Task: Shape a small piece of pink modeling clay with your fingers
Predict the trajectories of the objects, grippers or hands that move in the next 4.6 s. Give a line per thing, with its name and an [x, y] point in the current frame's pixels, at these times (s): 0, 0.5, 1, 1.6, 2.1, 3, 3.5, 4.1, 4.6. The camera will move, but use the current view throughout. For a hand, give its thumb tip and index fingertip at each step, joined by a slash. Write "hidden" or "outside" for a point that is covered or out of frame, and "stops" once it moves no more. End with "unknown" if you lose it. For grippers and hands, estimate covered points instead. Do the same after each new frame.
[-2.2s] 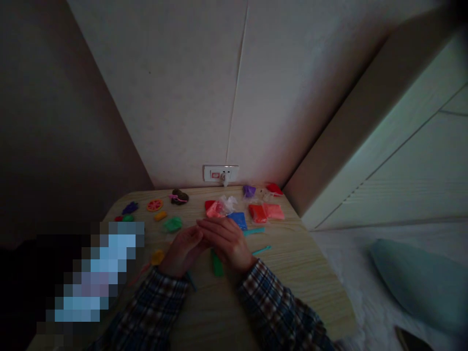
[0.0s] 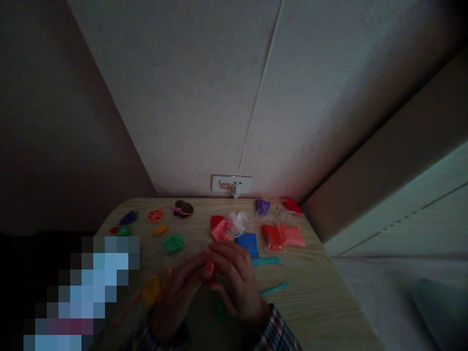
small piece of pink clay: [209, 270] [164, 311] outside [174, 277] [192, 244] outside [183, 260] [218, 289] [219, 295]
bag of yellow clay: [151, 289] [150, 289] [149, 290] hidden hidden [179, 255] stops
bag of light orange clay: hidden [167, 288] [167, 288] [195, 256] stops
thin teal sculpting stick: [186, 321] [186, 321] [178, 307] [201, 282] [200, 326] stops
right hand: [213, 287]/[206, 253] [196, 299]/[190, 280] outside [169, 314]/[158, 293] [205, 301]/[204, 303] outside [256, 285]/[250, 300] [214, 307]/[214, 268] [225, 298]/[218, 288]

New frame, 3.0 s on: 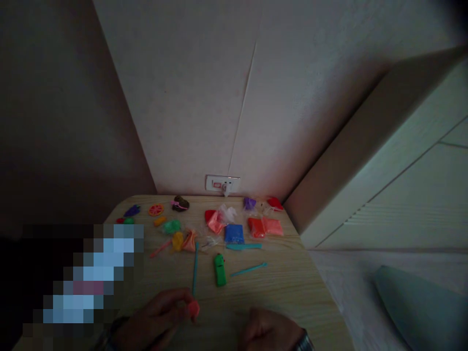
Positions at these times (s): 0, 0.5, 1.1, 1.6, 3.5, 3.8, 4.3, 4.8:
small piece of pink clay: [193, 310] [182, 236] [208, 259] [209, 262] [193, 305] [198, 298] [197, 298] [194, 301]
left hand: [190, 296]/[190, 304] [182, 241]/[183, 235] [209, 258]/[211, 263] [211, 268]/[210, 262] [201, 304]/[199, 301] [200, 297]/[201, 291] [199, 298]/[200, 298] [193, 305]/[193, 299]
right hand: [243, 350]/outside [236, 253]/[233, 267] [204, 269]/[206, 244] [213, 263]/[208, 256] [204, 308]/[197, 299] [203, 307]/[196, 294] [205, 305]/[196, 293] [200, 309]/[194, 300]

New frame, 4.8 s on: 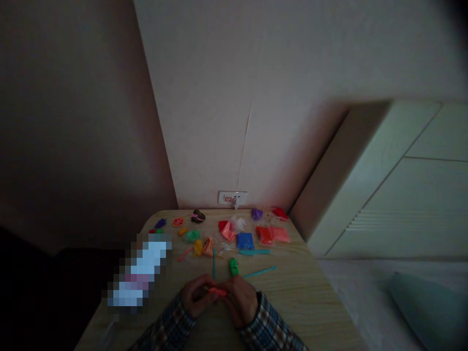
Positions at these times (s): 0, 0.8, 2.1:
small piece of pink clay: [217, 292] [216, 298] [227, 199]
left hand: [217, 293]/[215, 293] [213, 295]/[211, 299] [226, 199]/[226, 205]
right hand: [223, 297]/[217, 290] [218, 302]/[213, 299] [226, 203]/[226, 200]

